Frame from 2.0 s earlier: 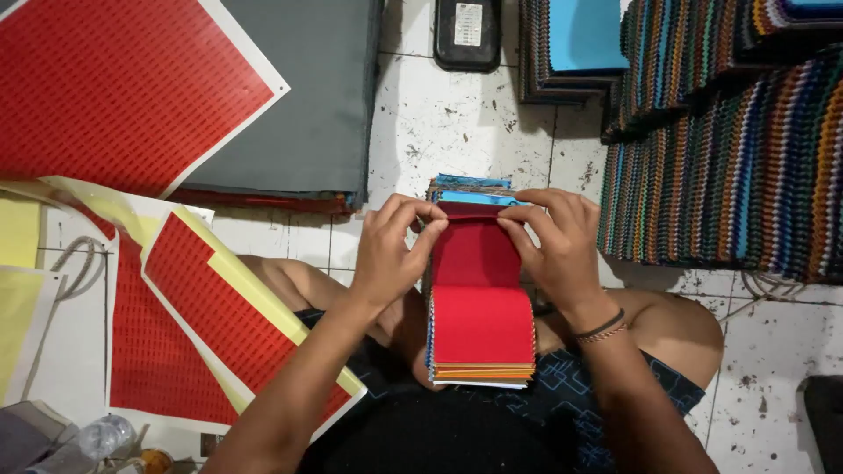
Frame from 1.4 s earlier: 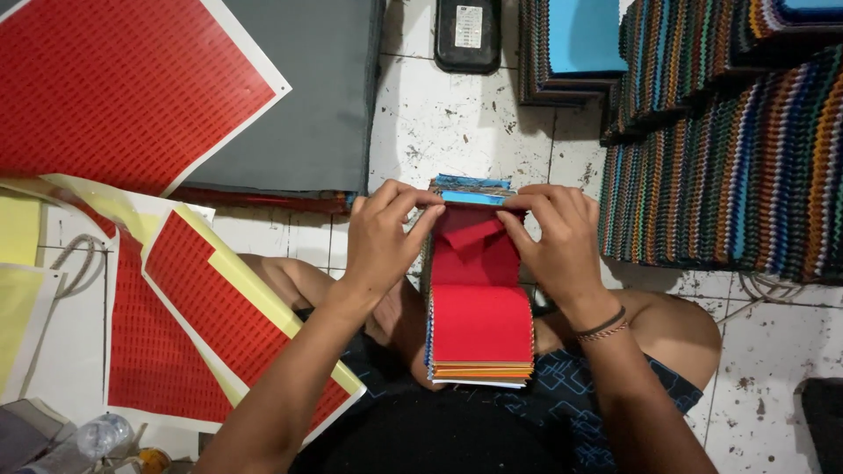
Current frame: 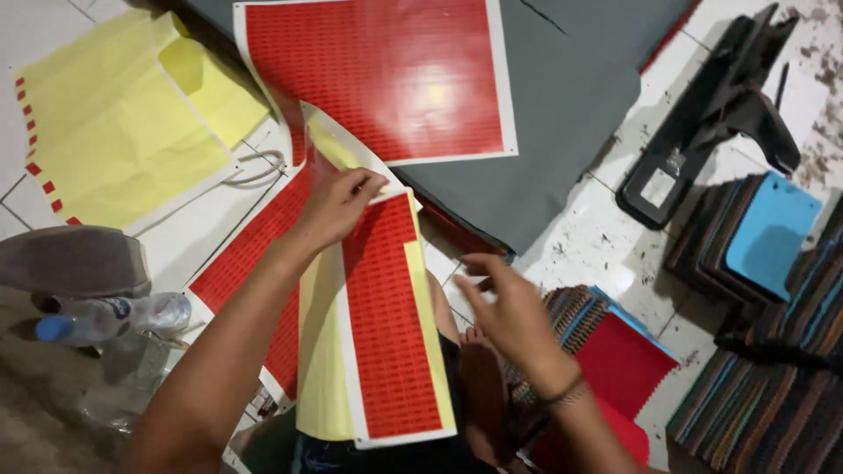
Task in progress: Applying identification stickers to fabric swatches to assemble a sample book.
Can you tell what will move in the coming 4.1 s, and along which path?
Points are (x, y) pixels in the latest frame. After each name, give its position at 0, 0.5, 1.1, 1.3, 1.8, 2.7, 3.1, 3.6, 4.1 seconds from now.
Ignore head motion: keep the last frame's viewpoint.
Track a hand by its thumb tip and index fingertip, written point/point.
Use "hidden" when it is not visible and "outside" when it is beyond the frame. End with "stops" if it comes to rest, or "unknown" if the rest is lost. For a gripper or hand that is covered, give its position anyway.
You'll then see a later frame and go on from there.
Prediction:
folded red sticker sheet with yellow backing: (378, 319) (371, 321) (391, 311) (394, 310) (402, 314) (406, 296) stops
left hand: (384, 181)/(386, 185) (385, 238)/(378, 232) (424, 231)/(404, 230) (447, 241)/(422, 244) (462, 235)/(446, 253) (486, 259)/(479, 271) (564, 362)/(563, 380) (627, 436)/(617, 436) (647, 429)/(635, 431)
right hand: (452, 281)/(462, 260) (403, 259)/(407, 238) (441, 240)/(441, 240) (439, 244)/(459, 224) (465, 260)/(514, 212) (532, 275)/(578, 237) (590, 382)/(615, 346) (630, 452)/(655, 419) (649, 442)/(695, 414)

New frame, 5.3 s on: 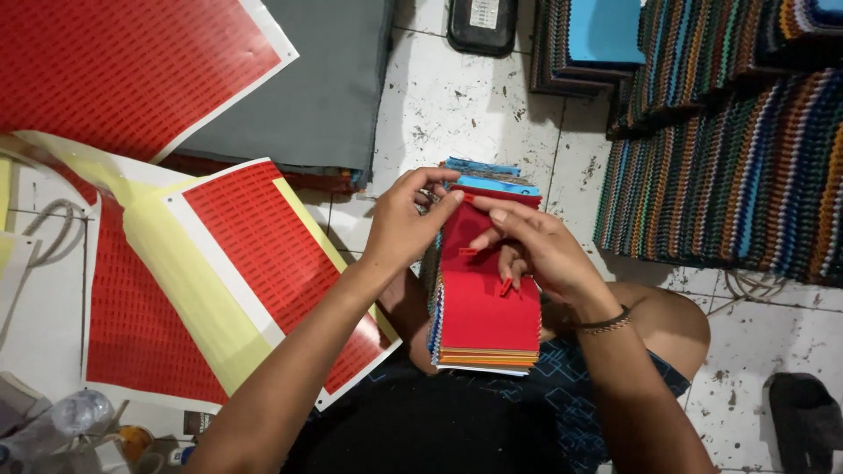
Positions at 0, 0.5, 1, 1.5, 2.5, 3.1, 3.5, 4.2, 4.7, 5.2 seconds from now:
left hand: (458, 196)/(455, 175) (463, 208)/(460, 184) (451, 246)/(458, 232) (456, 237)/(452, 217) (465, 217)/(456, 189) (459, 245)/(456, 234) (460, 236)/(455, 230) (459, 233)/(468, 200) (459, 205)/(453, 193) (471, 212)/(468, 191)
right hand: (498, 214)/(478, 200) (497, 235)/(483, 206) (514, 219)/(509, 187) (499, 200)/(493, 178) (513, 212)/(504, 186) (514, 208)/(516, 166) (502, 218)/(505, 171) (493, 229)/(500, 177) (507, 234)/(514, 182) (512, 237)/(521, 184)

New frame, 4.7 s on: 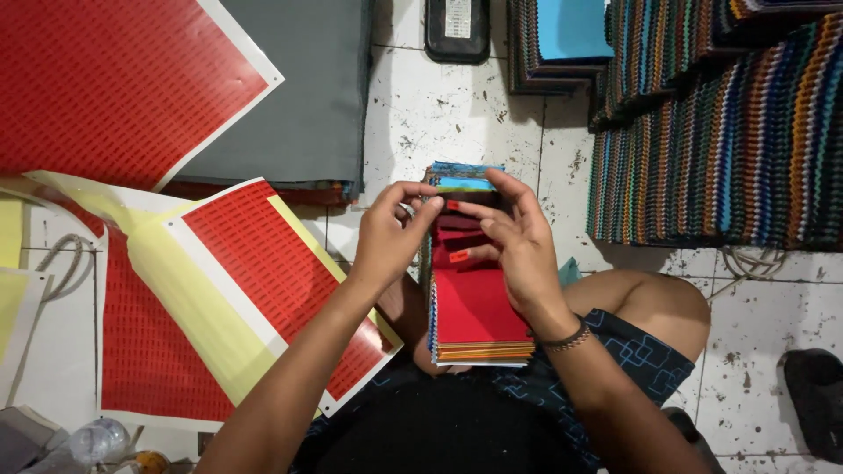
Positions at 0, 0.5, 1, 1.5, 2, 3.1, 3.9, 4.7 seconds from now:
left hand: (440, 201)/(434, 191) (452, 206)/(447, 188) (445, 222)/(453, 211) (444, 237)/(447, 226) (442, 237)/(441, 210) (449, 205)/(443, 198) (425, 193)/(448, 202) (411, 222)/(412, 200)
right hand: (489, 225)/(491, 175) (494, 228)/(498, 176) (504, 214)/(522, 161) (462, 202)/(478, 140) (461, 200)/(470, 138) (467, 209)/(475, 154) (480, 321)/(457, 298) (455, 286)/(445, 265)

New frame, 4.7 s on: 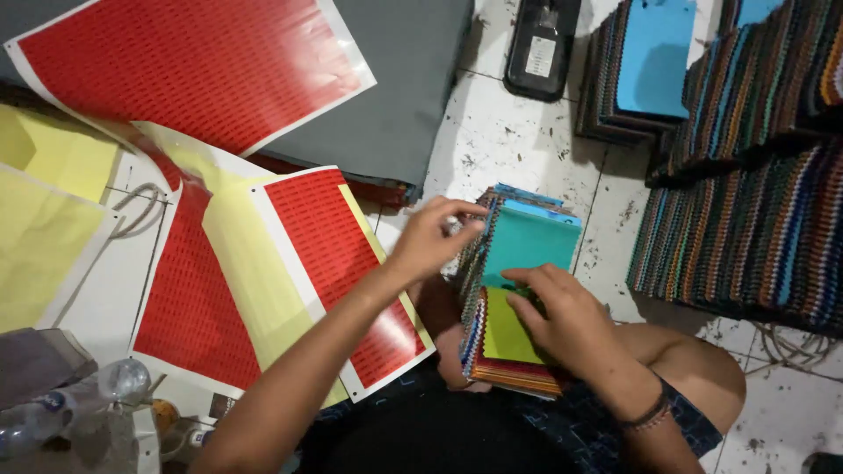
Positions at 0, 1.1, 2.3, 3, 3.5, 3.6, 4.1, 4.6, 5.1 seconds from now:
folded red sticker sheet with yellow backing: (314, 279) (332, 297) (344, 300) (326, 296) stops
left hand: (479, 231)/(484, 210) (342, 158)/(330, 165) (366, 159)/(368, 175) (447, 205)/(451, 182) (499, 208)/(505, 193) (499, 206)/(506, 192) (510, 216)/(503, 183) (502, 237)/(515, 227) (500, 251)/(500, 246)
right hand: (512, 299)/(507, 277) (348, 177)/(358, 175) (384, 164)/(399, 115) (546, 245)/(527, 218) (547, 236)/(523, 221) (545, 233)/(521, 221) (536, 235)/(521, 221) (562, 241)/(554, 219) (557, 223)/(541, 209)

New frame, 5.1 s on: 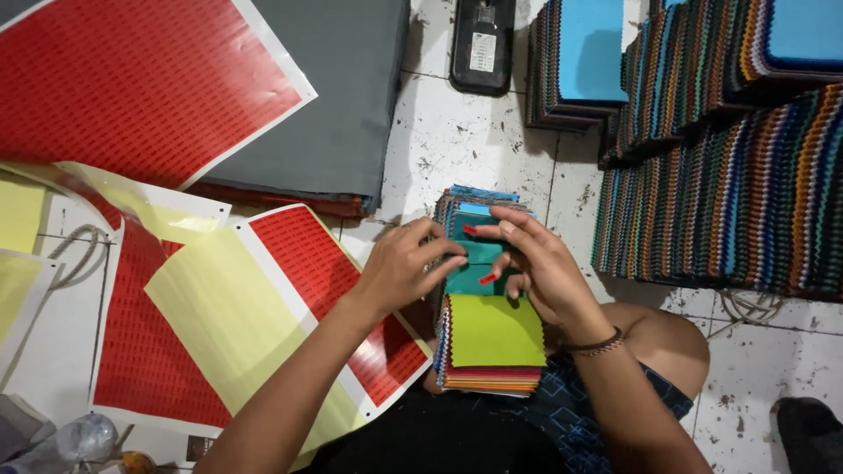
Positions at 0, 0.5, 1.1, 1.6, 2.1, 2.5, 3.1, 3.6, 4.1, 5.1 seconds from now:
fabric swatch book: (490, 292) (491, 291) (493, 295) (490, 294) (490, 294) (491, 293) (493, 299) (492, 300) (486, 313) (464, 314)
left hand: (458, 259)/(458, 254) (464, 256)/(465, 228) (470, 239)/(463, 225) (452, 270)/(457, 265) (463, 269)/(460, 260) (465, 266)/(461, 261) (472, 240)/(467, 233) (466, 232)/(470, 241) (460, 245)/(465, 238) (456, 267)/(465, 258)
right hand: (509, 227)/(493, 212) (500, 223)/(492, 208) (514, 245)/(503, 217) (510, 232)/(515, 190) (501, 237)/(506, 191) (501, 235)/(506, 191) (514, 248)/(517, 200) (495, 266)/(494, 252) (474, 418)/(476, 414) (478, 376)/(474, 373)

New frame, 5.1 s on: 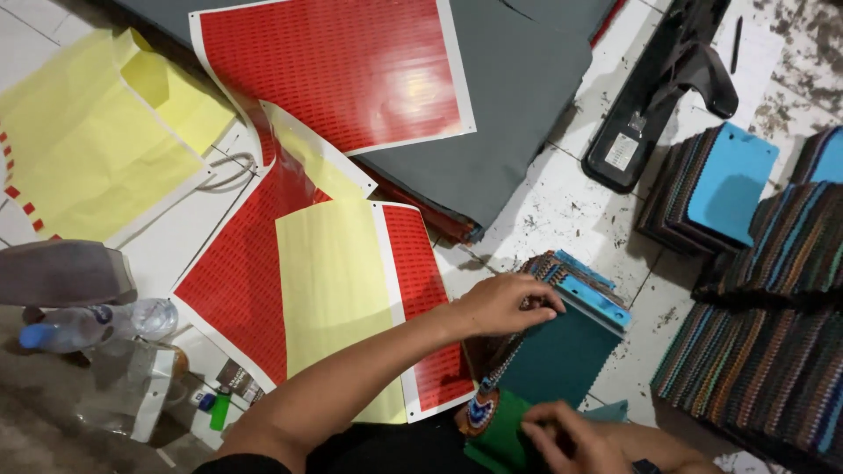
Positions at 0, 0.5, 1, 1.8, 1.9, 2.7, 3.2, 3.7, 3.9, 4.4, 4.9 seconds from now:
fabric swatch book: (543, 362) (520, 335) stops
folded red sticker sheet with yellow backing: (369, 305) (363, 312) (354, 312) (393, 401) stops
large red sticker sheet with narrow peeled strip: (250, 263) (250, 263) (229, 162) (301, 311) (309, 302) (319, 291) (326, 286) (324, 286) (324, 286) (324, 288) (324, 279)
left hand: (552, 317)/(561, 313) (393, 295)/(394, 287) (380, 322)/(393, 311) (392, 350)/(385, 293) (407, 360)/(399, 295) (423, 324)/(414, 279) (424, 320)/(416, 284) (405, 312)/(408, 282) (404, 312)/(409, 282) (405, 322)/(409, 282) (415, 321)/(410, 270)
right hand: (528, 427)/(523, 423) (371, 186)/(386, 159) (215, 113)/(222, 103) (424, 304)/(427, 261) (434, 300)/(443, 262) (429, 320)/(424, 303) (424, 319)/(428, 312) (420, 320)/(426, 319) (419, 312)/(423, 296) (408, 316)/(423, 286) (415, 311)/(430, 280)

